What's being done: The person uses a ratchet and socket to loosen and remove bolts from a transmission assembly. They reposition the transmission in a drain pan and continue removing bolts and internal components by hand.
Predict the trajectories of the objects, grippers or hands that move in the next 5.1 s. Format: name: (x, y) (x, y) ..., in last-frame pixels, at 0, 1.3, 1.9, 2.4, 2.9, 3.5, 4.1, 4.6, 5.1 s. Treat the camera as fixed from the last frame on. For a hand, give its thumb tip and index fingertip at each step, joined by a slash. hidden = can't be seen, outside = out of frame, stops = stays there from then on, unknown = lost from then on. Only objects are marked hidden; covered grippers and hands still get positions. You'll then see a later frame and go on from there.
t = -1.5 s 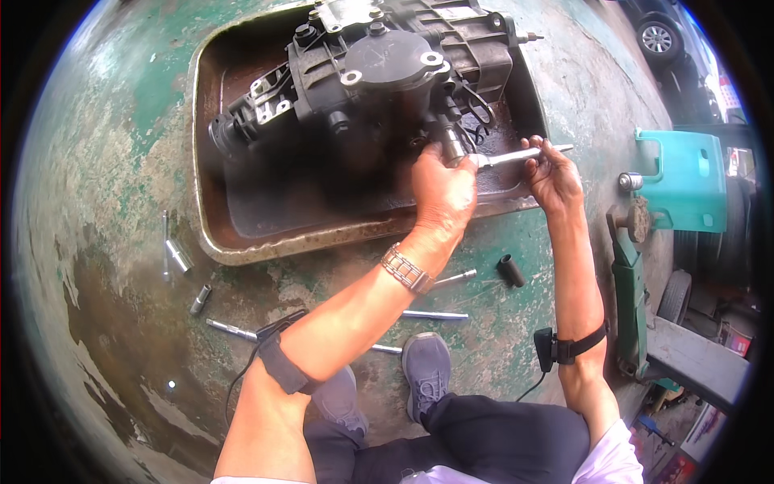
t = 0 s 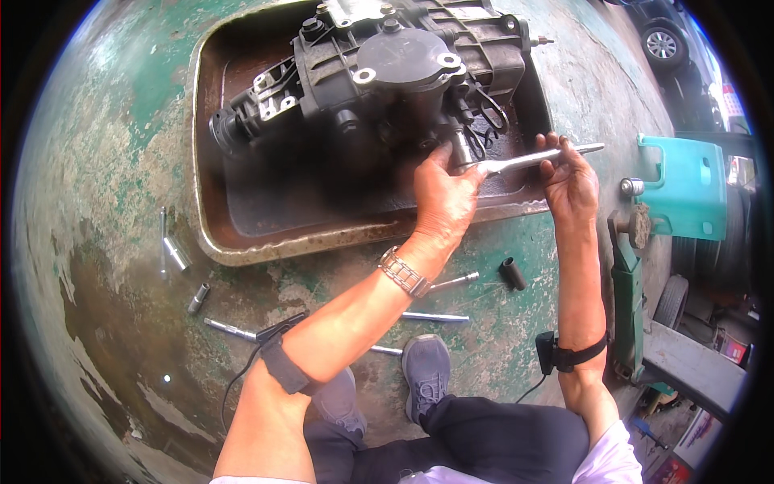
large ratchet wrench with socket: (525, 160) (511, 136) (532, 160) (513, 161) (507, 168) (506, 166) (516, 147) (515, 138) (504, 125)
left hand: (487, 171)/(473, 157) (445, 155)/(461, 164) (485, 169)/(482, 152) (474, 186)/(468, 155) (475, 189)/(467, 155) (468, 188)/(456, 152) (467, 178)/(461, 155) (463, 167)/(454, 150) (460, 166)/(453, 147)
right hand: (568, 142)/(558, 137) (531, 110)/(516, 99) (595, 137)/(579, 124) (572, 139)/(559, 133) (563, 151)/(550, 147) (560, 150)/(552, 147) (569, 123)/(557, 121) (562, 110)/(552, 112) (554, 71)/(548, 69)

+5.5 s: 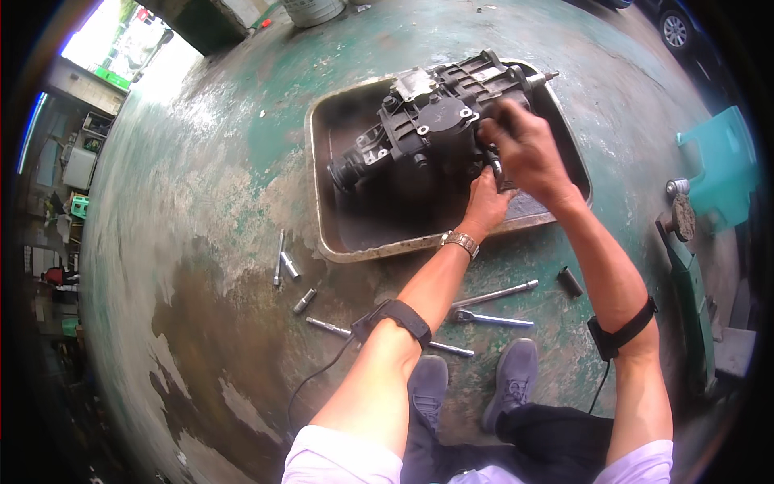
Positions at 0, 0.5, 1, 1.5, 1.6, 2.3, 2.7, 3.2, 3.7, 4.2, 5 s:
large ratchet wrench with socket: (496, 160) (541, 177) (538, 159) (543, 170) (541, 171) (492, 158) (551, 164) (548, 158) (512, 157) (545, 166) (485, 150)
right hand: (487, 123)/(488, 117) (577, 151)/(574, 150) (567, 104)/(563, 104) (585, 141)/(579, 141) (582, 144)/(577, 144) (474, 130)/(481, 122) (590, 127)/(584, 128) (580, 118)/(576, 117) (496, 125)/(497, 120) (582, 133)/(577, 134) (467, 149)/(471, 139)

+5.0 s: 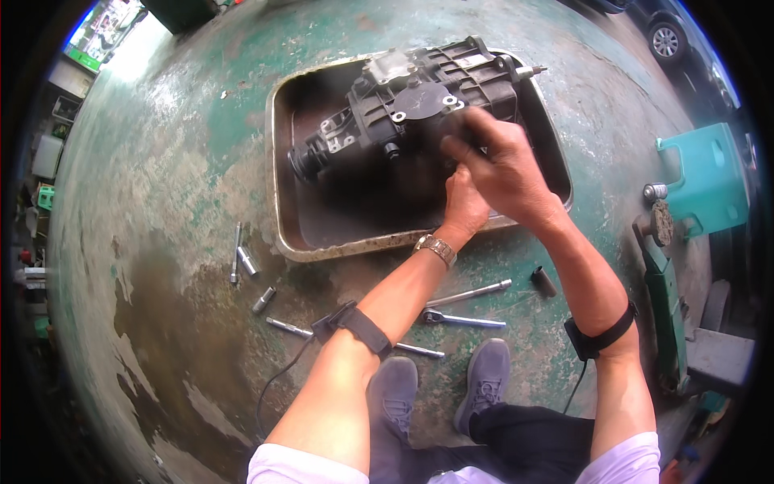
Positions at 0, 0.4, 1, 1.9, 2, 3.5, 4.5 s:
large ratchet wrench with socket: (466, 143) (530, 161) (510, 149) (527, 167) (528, 164) (559, 219) (522, 288)
left hand: (497, 178)/(478, 158) (497, 185)/(481, 164) (494, 186)/(480, 171) (495, 185)/(478, 167) (495, 185)/(478, 168) (479, 165)/(481, 179) (389, 189)/(388, 192)
right hand: (450, 141)/(455, 130) (572, 131)/(565, 128) (520, 100)/(516, 95) (563, 134)/(560, 134) (564, 130)/(560, 129) (566, 153)/(552, 156) (505, 268)/(511, 261)

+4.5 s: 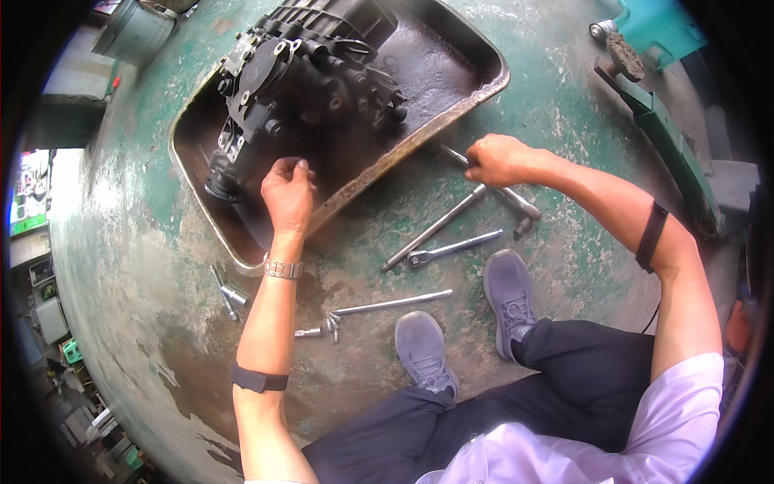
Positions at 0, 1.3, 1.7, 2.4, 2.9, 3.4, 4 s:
large ratchet wrench with socket: (498, 188) hidden (518, 227) stops
left hand: (305, 160)/(308, 163) (306, 182)/(298, 181) stops
right hand: (469, 174)/(475, 163) (361, 71)/(369, 84) (367, 62)/(361, 78) (369, 67)/(359, 75) (368, 68)/(361, 84) stops

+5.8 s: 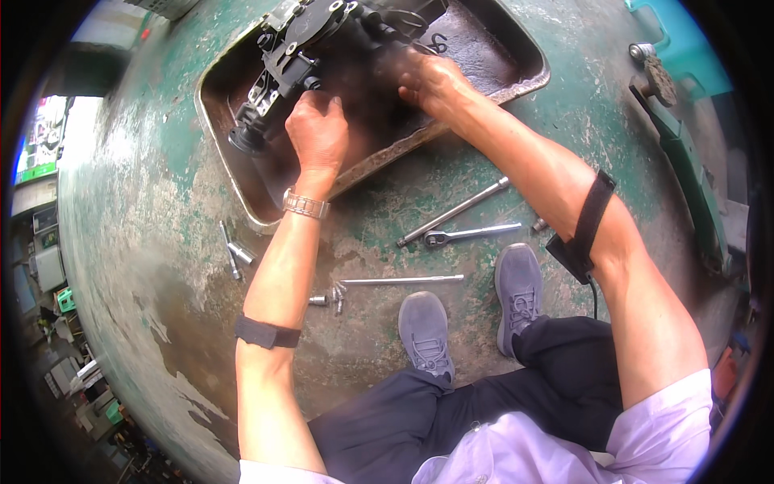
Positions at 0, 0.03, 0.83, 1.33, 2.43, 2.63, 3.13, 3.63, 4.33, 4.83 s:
left hand: (338, 99)/(328, 102) (337, 97)/(326, 100) (326, 86)/(302, 88) (322, 81)/(312, 98) stops

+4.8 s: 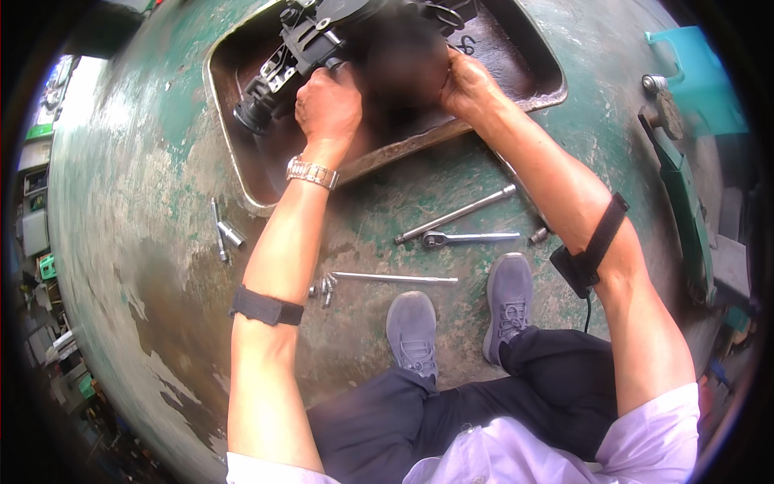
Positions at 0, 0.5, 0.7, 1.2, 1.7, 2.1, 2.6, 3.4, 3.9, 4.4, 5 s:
short dark bolt: (438, 48) (438, 50) (445, 47) (444, 49) (440, 50) (434, 52) (440, 107) (445, 196) stops
right hand: (437, 38)/(429, 47) (450, 39)/(442, 50) (455, 37)/(444, 47) (448, 37)/(442, 48) (448, 36)/(440, 49) (439, 43)/(432, 54) (439, 193)/(444, 185) (463, 82)/(475, 74) (459, 83)/(461, 73) (450, 81)/(459, 75) (456, 79)/(460, 77)

